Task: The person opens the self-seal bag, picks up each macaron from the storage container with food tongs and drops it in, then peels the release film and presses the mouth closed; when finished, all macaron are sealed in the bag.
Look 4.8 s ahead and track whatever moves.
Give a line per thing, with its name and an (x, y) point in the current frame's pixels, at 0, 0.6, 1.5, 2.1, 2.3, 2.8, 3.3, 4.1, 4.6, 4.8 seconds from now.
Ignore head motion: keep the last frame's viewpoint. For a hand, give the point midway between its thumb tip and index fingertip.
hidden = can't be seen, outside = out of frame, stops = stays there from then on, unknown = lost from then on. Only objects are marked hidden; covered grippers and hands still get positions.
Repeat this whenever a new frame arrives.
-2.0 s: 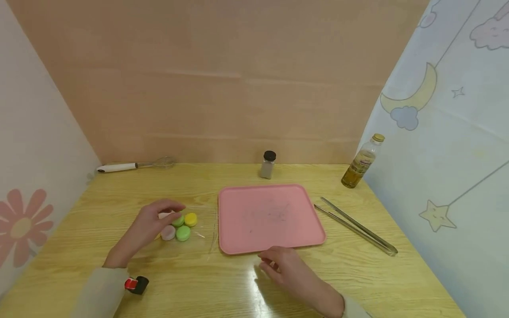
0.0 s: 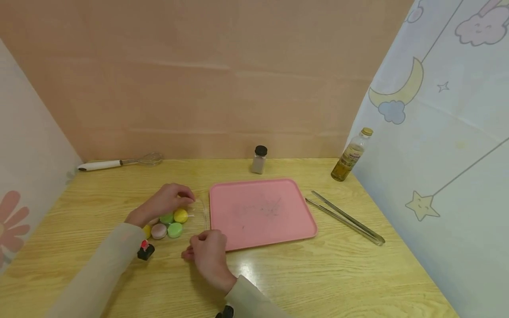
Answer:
clear self-seal bag of macarons: (176, 225) (176, 223) (201, 220) (235, 227) (249, 235) (257, 247) (255, 246) (247, 249) stops
thin clear release film strip: hidden hidden hidden hidden (246, 209) (256, 213) (256, 210) (237, 211) hidden hidden
left hand: (195, 203) (193, 200) (186, 194) (199, 215) (212, 224) (229, 226) stops
right hand: (190, 244) (191, 239) (233, 220) (269, 214) (280, 218) (290, 225) (291, 223) (246, 219) (233, 216) (233, 216)

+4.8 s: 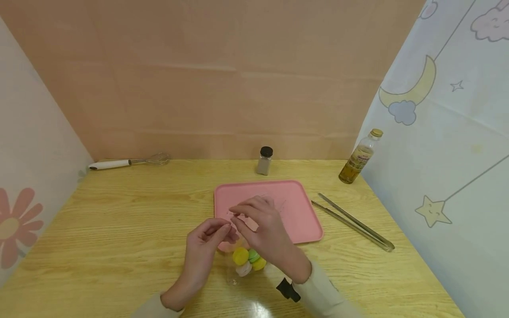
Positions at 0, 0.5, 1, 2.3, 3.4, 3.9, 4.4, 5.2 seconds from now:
left hand: (232, 227) (234, 228) (235, 229) (237, 229) (244, 230) (241, 229) (235, 227) (226, 229)
right hand: (233, 218) (234, 219) (233, 220) (235, 217) (246, 212) (250, 208) (261, 200) (295, 178)

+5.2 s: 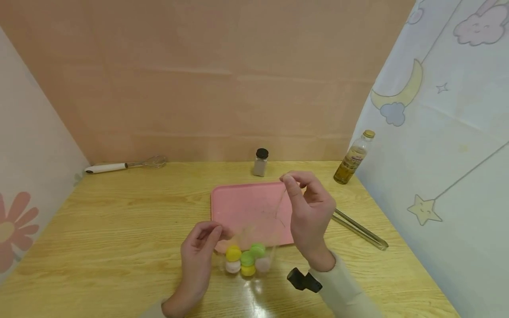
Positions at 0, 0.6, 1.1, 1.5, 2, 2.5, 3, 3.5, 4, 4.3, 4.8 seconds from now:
thin clear release film strip: (280, 203) (293, 207) (314, 199) hidden hidden hidden hidden (344, 249) stops
right hand: (289, 178) (313, 174) (320, 173) (324, 203) (331, 222) (335, 225) (310, 215) (268, 216) (263, 215) (260, 214) (272, 216)

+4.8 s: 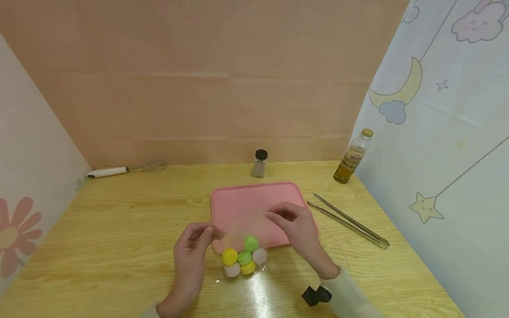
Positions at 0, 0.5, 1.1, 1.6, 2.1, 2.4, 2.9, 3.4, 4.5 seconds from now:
clear self-seal bag of macarons: (244, 249) (247, 245) (252, 253) stops
left hand: (213, 229) (215, 232) (224, 228) (223, 229) (221, 229) (221, 227) (221, 229) (221, 233) (222, 233)
right hand: (270, 216) (282, 226) (284, 226) (284, 226) (285, 227) (287, 223) (287, 226) (290, 231) (291, 231)

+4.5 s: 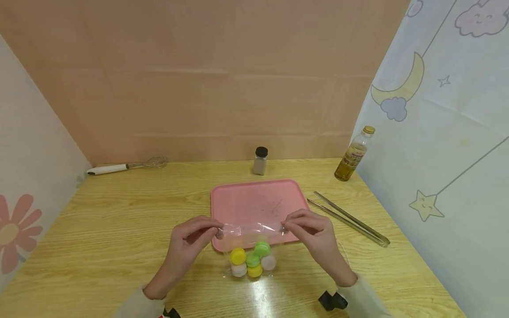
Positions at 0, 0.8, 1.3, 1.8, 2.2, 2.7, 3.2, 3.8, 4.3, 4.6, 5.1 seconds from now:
left hand: (220, 232) (224, 234) (224, 230) (224, 232) (228, 232) (230, 235) (240, 239) (243, 243) (238, 244) (236, 245) (231, 244)
right hand: (290, 230) (288, 229) (288, 229) (287, 226) (282, 224) (283, 233) (265, 237) (251, 241) (266, 242) (274, 242) (279, 241)

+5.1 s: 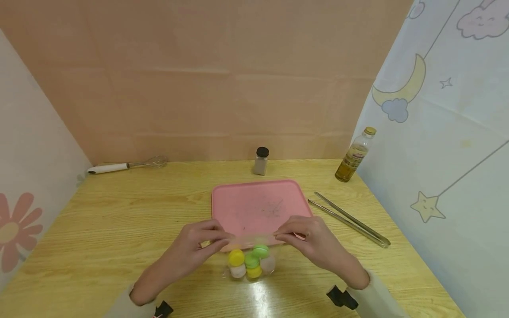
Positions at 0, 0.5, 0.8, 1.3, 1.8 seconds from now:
clear self-seal bag of macarons: (251, 257) (244, 248) (228, 232) (197, 230) (178, 236)
left hand: (233, 244) (214, 235) (195, 219) (165, 211) (146, 212)
right hand: (281, 241) (273, 229) (256, 214) (222, 210) (201, 215)

